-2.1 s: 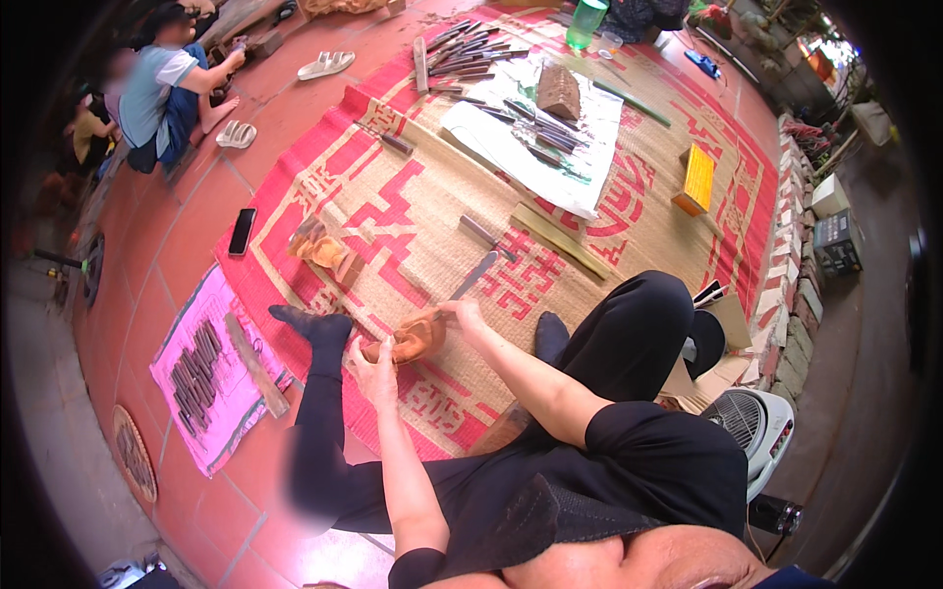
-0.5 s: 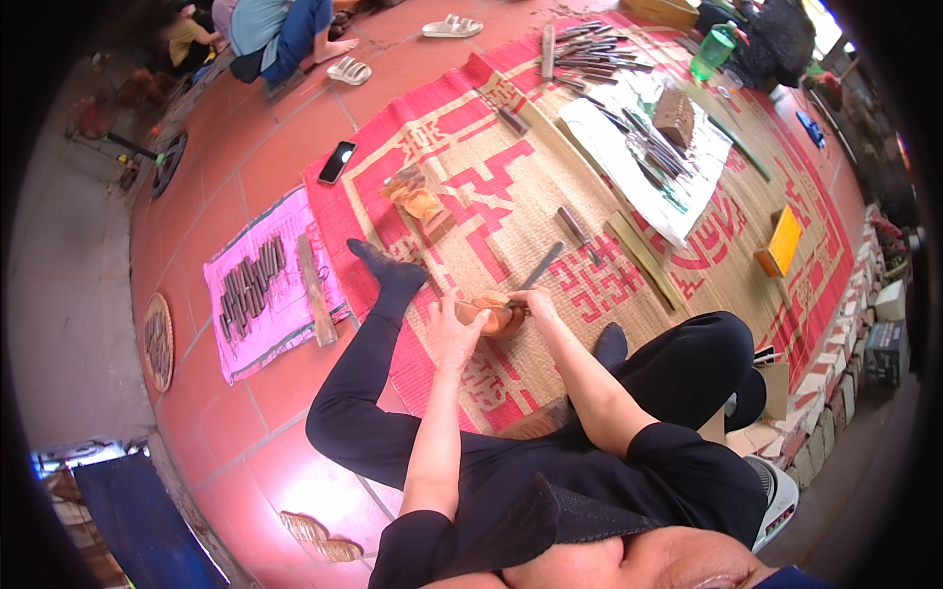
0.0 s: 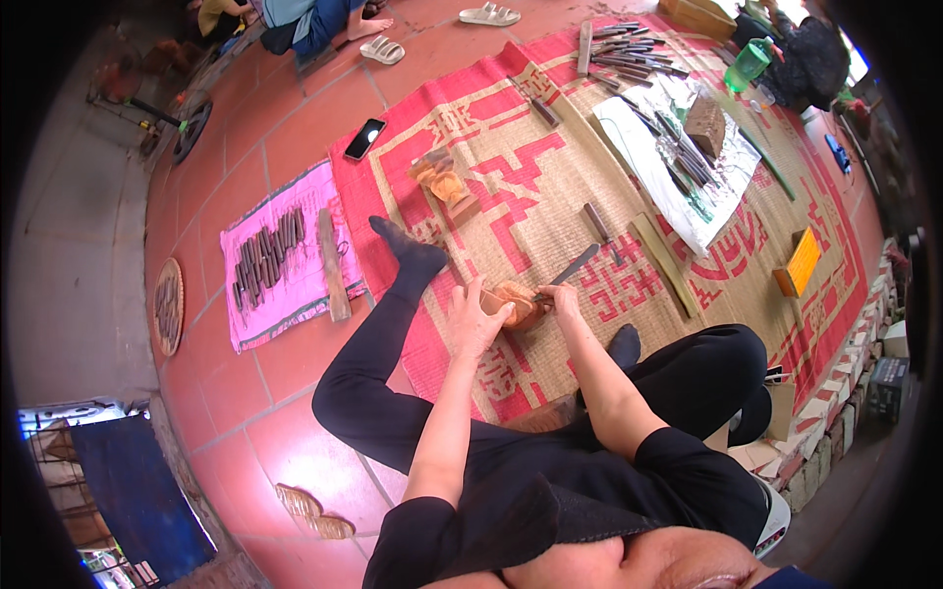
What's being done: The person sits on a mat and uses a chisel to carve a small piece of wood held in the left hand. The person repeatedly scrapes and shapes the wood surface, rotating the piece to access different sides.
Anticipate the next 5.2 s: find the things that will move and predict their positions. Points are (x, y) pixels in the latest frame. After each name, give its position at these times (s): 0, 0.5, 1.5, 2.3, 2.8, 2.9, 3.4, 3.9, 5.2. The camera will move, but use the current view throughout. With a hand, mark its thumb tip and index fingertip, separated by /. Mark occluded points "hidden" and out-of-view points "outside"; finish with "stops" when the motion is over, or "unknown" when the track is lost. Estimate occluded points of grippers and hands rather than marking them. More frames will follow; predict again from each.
left hand: (509, 308)/(482, 279) (502, 311)/(478, 280) (498, 330)/(477, 295) (493, 324)/(469, 292) (498, 319)/(470, 289) (497, 316)/(469, 287) (502, 311)/(473, 282) stops
right hand: (537, 286)/(539, 284) (539, 286)/(541, 288) (520, 297)/(525, 298) (525, 293)/(530, 293) (534, 289)/(539, 291) (533, 287)/(539, 287) (534, 290)/(538, 288) (540, 286)/(541, 286) (530, 284)/(532, 282)

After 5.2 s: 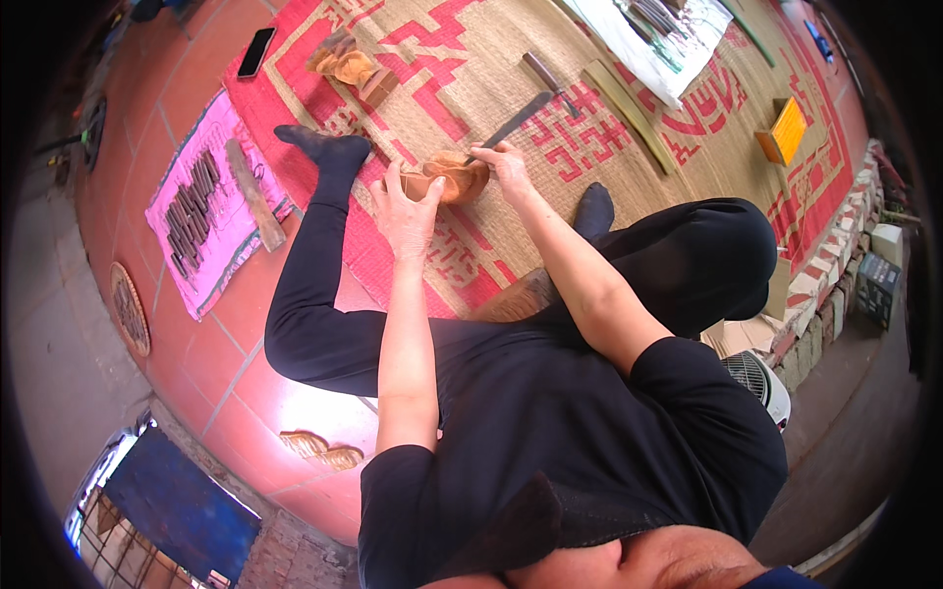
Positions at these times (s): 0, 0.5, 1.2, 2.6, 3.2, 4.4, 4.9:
long flat steel chisel: (508, 127) (496, 126) (501, 126) (514, 124) (515, 142) stops
right hand: (475, 151)/(477, 148) (469, 160)/(474, 156) (469, 156)/(472, 152) (482, 144)/(486, 147) (478, 144)/(480, 143) (471, 168)/(473, 166) (474, 166)/(476, 168)

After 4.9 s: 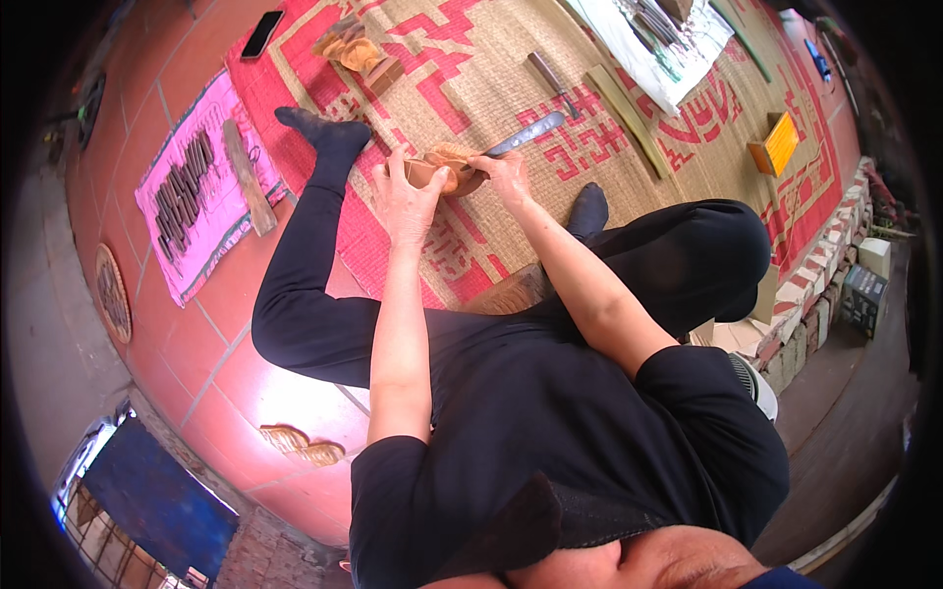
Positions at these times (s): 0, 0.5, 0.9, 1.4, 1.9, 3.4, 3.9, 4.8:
long flat steel chisel: (517, 140) (516, 137) (525, 132) (527, 130) (511, 130) (515, 128) (519, 126) (513, 121)

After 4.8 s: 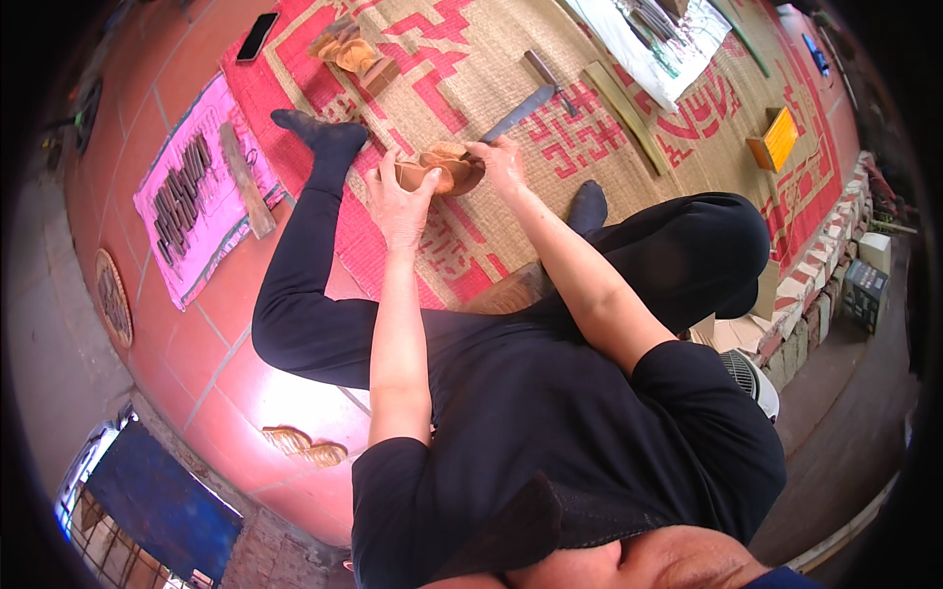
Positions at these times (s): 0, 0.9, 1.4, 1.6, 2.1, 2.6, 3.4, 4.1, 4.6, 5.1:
small carved wooden figurine: (441, 171) (445, 187) (445, 194) (444, 195) (441, 197) (442, 193) (451, 192) stops
long flat steel chisel: (511, 119) (492, 125) (501, 127) (497, 128) (497, 128) (494, 127) (505, 126) (505, 128) (509, 128) (522, 125)
left hand: (439, 176)/(398, 150) (460, 214)/(400, 171) (456, 236)/(398, 195) (456, 231)/(395, 195) (430, 215)/(384, 202) (433, 212)/(390, 196) (448, 208)/(404, 178) stops
right hand: (469, 145)/(471, 146) (459, 159)/(463, 155) (464, 158)/(466, 156) (463, 165)/(466, 163) (463, 166)/(466, 163) (457, 164)/(459, 155) (472, 158)/(470, 154) (472, 160)/(472, 158) (472, 158)/(472, 155) (481, 148)/(479, 148)

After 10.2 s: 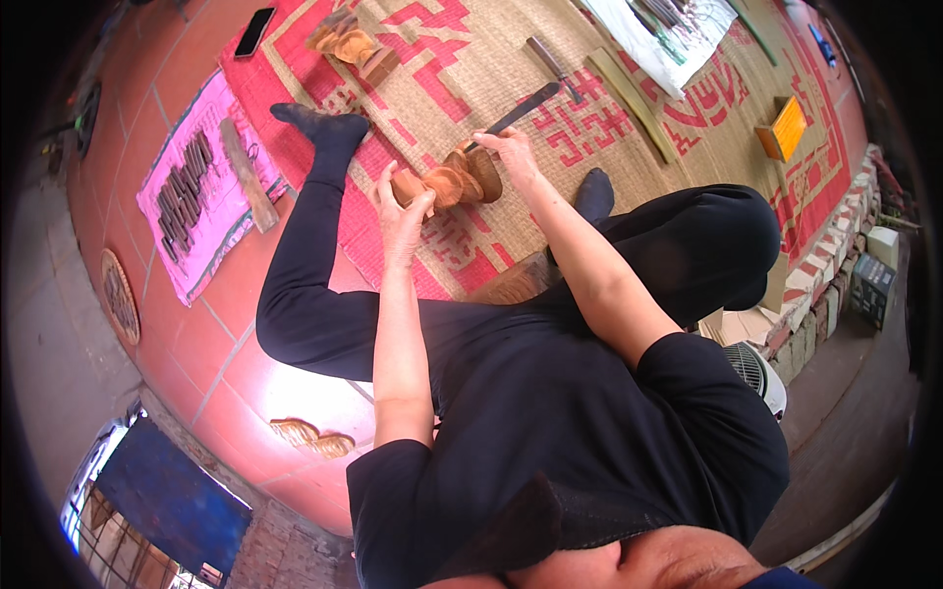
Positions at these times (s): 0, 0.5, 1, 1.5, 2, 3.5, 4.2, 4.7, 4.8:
left hand: (432, 194)/(394, 163) (432, 198)/(395, 165) (438, 200)/(402, 164) (447, 206)/(410, 166) (447, 208)/(412, 167) (447, 211)/(414, 168) (439, 205)/(404, 168) stops

